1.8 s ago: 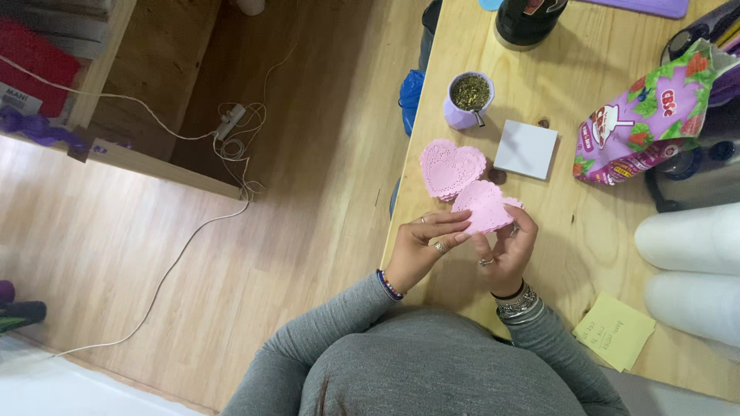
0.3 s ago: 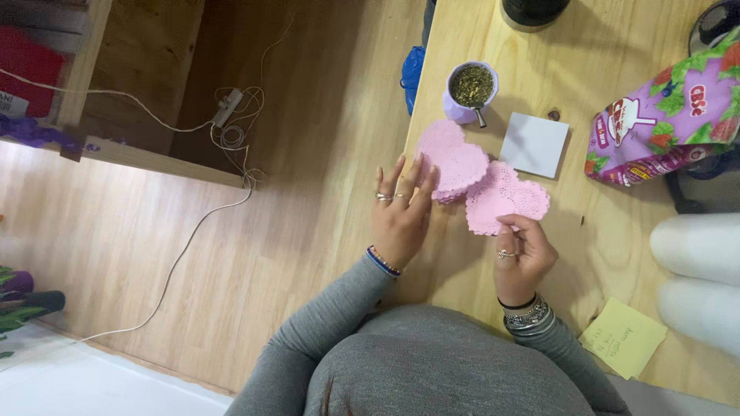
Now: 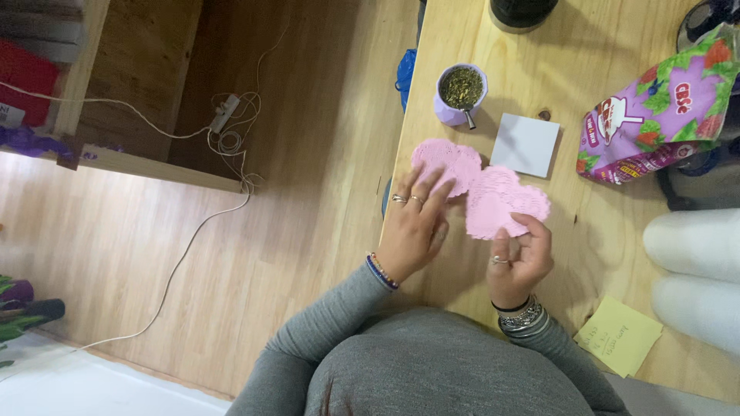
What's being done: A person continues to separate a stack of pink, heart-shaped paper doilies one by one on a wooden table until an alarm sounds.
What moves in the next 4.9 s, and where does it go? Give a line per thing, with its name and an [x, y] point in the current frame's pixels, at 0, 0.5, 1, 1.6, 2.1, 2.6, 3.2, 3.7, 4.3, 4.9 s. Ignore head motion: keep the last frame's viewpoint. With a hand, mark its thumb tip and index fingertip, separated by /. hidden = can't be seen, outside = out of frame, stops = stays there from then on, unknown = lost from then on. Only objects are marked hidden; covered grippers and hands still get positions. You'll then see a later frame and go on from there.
stack of pink heart doilies: [504, 205] [498, 222] [493, 219] [494, 228] [510, 205] [495, 224] [500, 226] [495, 228] [500, 214] [508, 217]
pink heart paper doily: hidden hidden hidden [470, 214] [436, 157] [444, 166] [444, 166] [444, 166] hidden hidden
left hand: [445, 219]/[455, 183] [486, 248]/[489, 228] [480, 244]/[485, 229] [477, 247]/[475, 233] [434, 194]/[441, 180] [488, 255]/[492, 223] [482, 243]/[492, 226] [475, 239]/[483, 222] [430, 191]/[435, 163] [492, 245]/[505, 225]
right hand: [504, 231]/[517, 218] [490, 250]/[528, 218] [489, 249]/[522, 220] [483, 249]/[508, 224] [520, 232]/[545, 214] [496, 252]/[533, 223] [491, 255]/[534, 226] [497, 254]/[525, 223] [510, 243]/[536, 221] [501, 250]/[526, 232]

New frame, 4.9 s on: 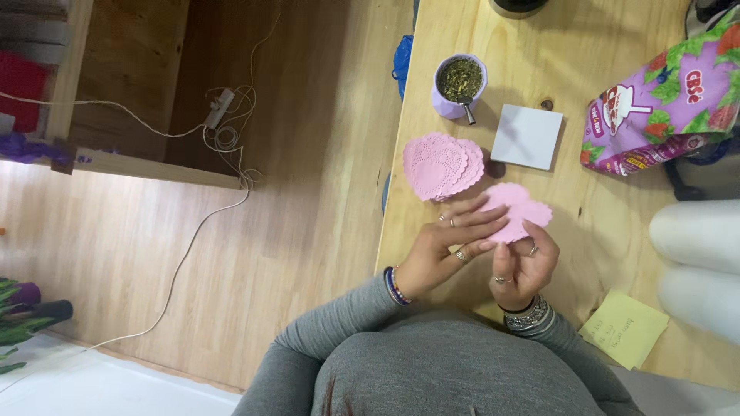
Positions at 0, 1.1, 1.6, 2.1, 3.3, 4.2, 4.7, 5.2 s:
stack of pink heart doilies: [511, 214] [504, 227] [501, 214] [502, 219] [492, 226] [502, 215] [501, 221] [500, 210]
left hand: [496, 246]/[508, 225] [484, 233]/[496, 222] [486, 241]/[499, 222] [478, 240]/[495, 230] [469, 230]/[476, 226] [493, 244]/[502, 226] [492, 248]/[498, 228] [431, 193]/[442, 178]
right hand: [504, 246]/[529, 227] [493, 247]/[519, 227] [488, 234]/[490, 234] [490, 238]/[491, 239] [484, 240]/[486, 248] [497, 241]/[496, 243] [498, 240]/[496, 247] [516, 233]/[512, 242]

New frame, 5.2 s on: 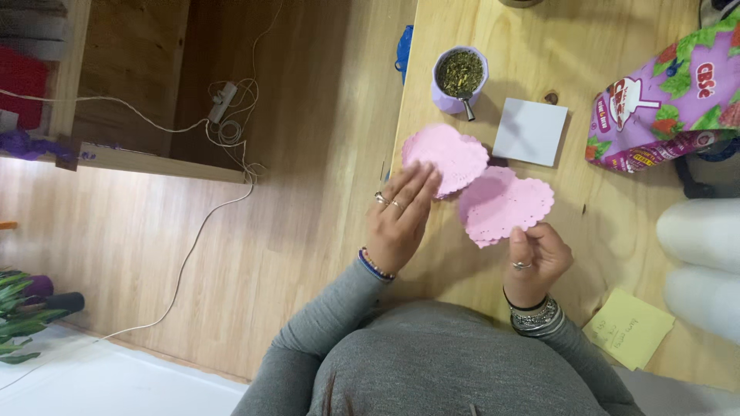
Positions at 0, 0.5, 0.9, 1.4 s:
stack of pink heart doilies: [504, 206] [495, 217] [495, 203] [579, 151]
pink heart paper doily: hidden hidden [458, 170] [459, 111]
left hand: [431, 190]/[443, 174] [490, 250]/[495, 213] [437, 198]/[454, 179] [408, 246]/[411, 223]
right hand: [520, 230]/[516, 239] [499, 235]/[490, 239] [492, 229]/[498, 231] [631, 146]/[615, 159]

